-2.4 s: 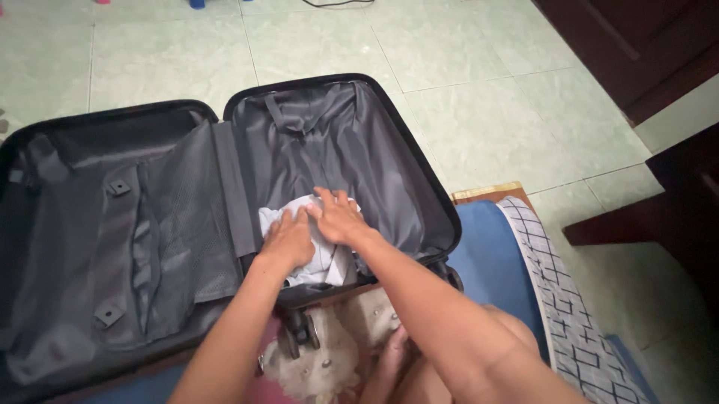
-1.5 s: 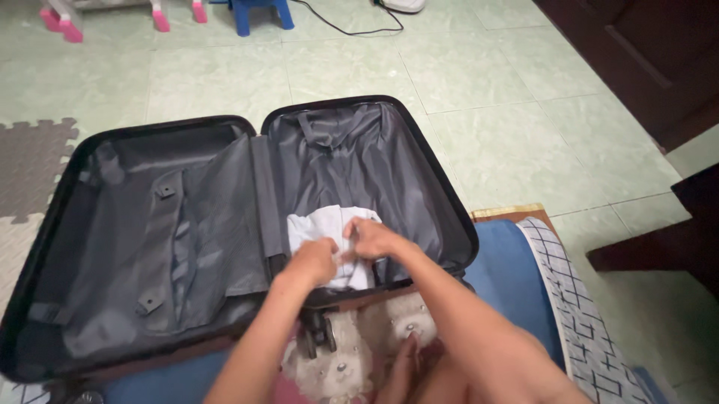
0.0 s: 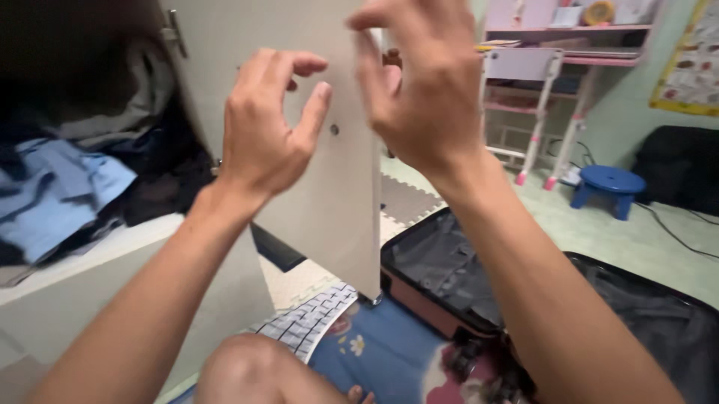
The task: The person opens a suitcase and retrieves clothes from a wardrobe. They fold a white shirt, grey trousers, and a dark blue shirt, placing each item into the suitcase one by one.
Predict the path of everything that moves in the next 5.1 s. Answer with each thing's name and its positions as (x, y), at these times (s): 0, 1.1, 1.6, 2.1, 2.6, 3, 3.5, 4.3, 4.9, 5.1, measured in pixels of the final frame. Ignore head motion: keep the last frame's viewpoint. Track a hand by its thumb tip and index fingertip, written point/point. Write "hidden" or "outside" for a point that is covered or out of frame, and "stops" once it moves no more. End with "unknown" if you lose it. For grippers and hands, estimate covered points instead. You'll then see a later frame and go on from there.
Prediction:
grey trousers: (126, 103) (126, 103) (126, 103) (126, 103) (126, 103) (98, 83) (75, 64) (93, 76) (136, 63) (190, 82)
left hand: (328, 88)/(319, 62) outside outside outside outside outside outside outside outside outside
right hand: (367, 44)/(367, 35) (34, 98)/(35, 93) outside outside outside (20, 90)/(8, 62) outside outside outside outside

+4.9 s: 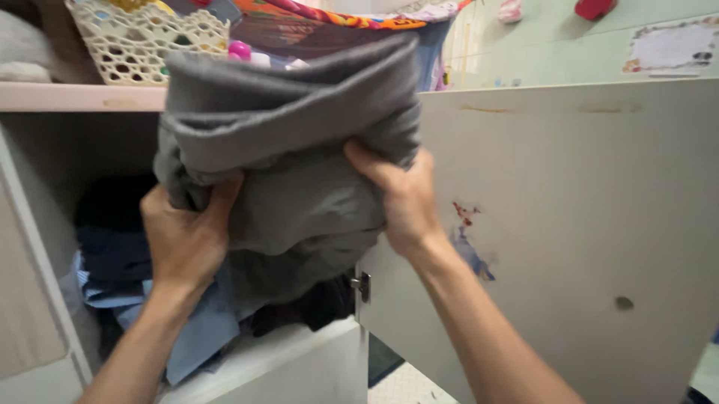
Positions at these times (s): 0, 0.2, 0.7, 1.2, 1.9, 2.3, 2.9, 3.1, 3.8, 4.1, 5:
grey trousers: (294, 180) (348, 201) (561, 305) outside outside outside outside outside outside outside outside
left hand: (233, 177)/(229, 177) (287, 177)/(272, 174) (619, 274)/(588, 256) outside outside outside outside outside outside outside outside
right hand: (355, 150)/(350, 135) (434, 152)/(419, 135) outside outside outside outside outside outside outside outside outside

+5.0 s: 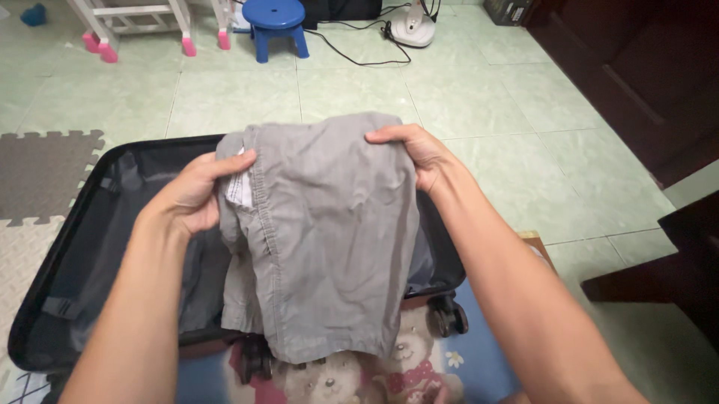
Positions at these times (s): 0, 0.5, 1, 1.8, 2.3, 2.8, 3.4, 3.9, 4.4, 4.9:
grey trousers: (320, 230) (321, 236) (320, 244) (315, 225) (315, 176) (316, 173) (319, 214) (324, 241) (327, 230) (330, 224)
left hand: (251, 156)/(266, 157) (256, 177)/(259, 151) (259, 188)/(269, 185) (247, 185)/(255, 152) (250, 148)/(243, 136) (251, 137)/(233, 96) (279, 208)/(255, 150) (279, 220)/(259, 183) (287, 225)/(284, 209) (298, 201)/(255, 168)
right hand: (370, 137)/(355, 138) (366, 164)/(351, 158) (372, 154)/(360, 158) (383, 145)/(371, 145) (394, 150)/(375, 116) (419, 89)/(401, 88) (387, 167)/(375, 164) (384, 180)/(371, 185) (377, 207)/(371, 206) (379, 190)/(390, 157)

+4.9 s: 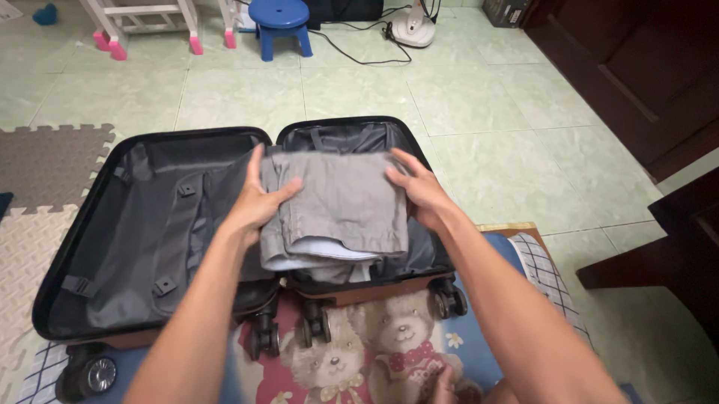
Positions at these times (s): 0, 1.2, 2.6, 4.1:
left hand: (303, 187)/(261, 155) (299, 178)/(282, 157) (325, 189)/(318, 176) (339, 220)/(332, 195)
right hand: (382, 178)/(393, 148) (386, 194)/(379, 190) (356, 187)/(345, 193) (343, 209)/(350, 189)

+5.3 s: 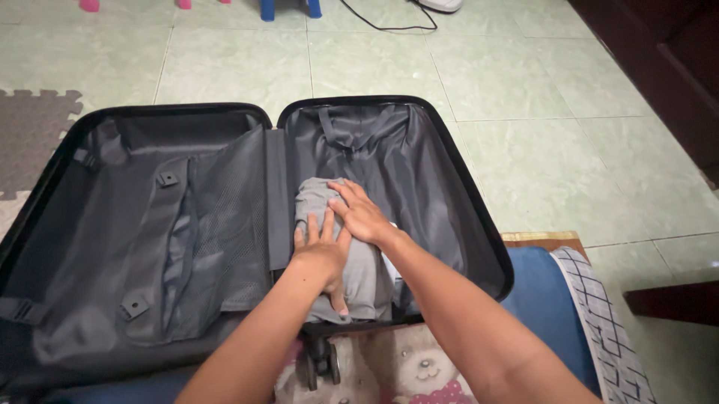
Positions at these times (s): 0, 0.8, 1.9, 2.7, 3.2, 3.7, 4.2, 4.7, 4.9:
grey trousers: (340, 249) (343, 253) (335, 248) (332, 243) (333, 247) (331, 250) (317, 256) stops
left hand: (338, 316)/(344, 218) (339, 319)/(348, 217) (359, 304)/(350, 228) (354, 323)/(355, 241) (326, 331)/(359, 241) (317, 315)/(347, 252) (341, 301)/(340, 267) outside/(321, 403) outside
right hand: (333, 200)/(331, 182) (331, 204)/(332, 186) (349, 198)/(348, 185) (367, 195)/(365, 197) (356, 213)/(364, 211) (335, 216)/(342, 189) (333, 202)/(342, 170) (324, 238)/(342, 182) (343, 261)/(361, 200)

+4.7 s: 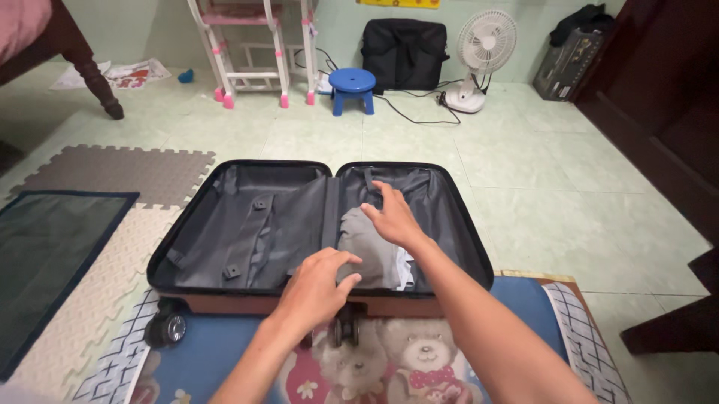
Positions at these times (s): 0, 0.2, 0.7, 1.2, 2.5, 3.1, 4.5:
left hand: (356, 279)/(355, 263) (355, 294)/(355, 276) (354, 278)/(354, 256) (223, 266)/(212, 225) unknown
right hand: (364, 208)/(377, 182) (373, 217)/(386, 187) (398, 210)/(402, 201) (301, 166)/(320, 171) unknown

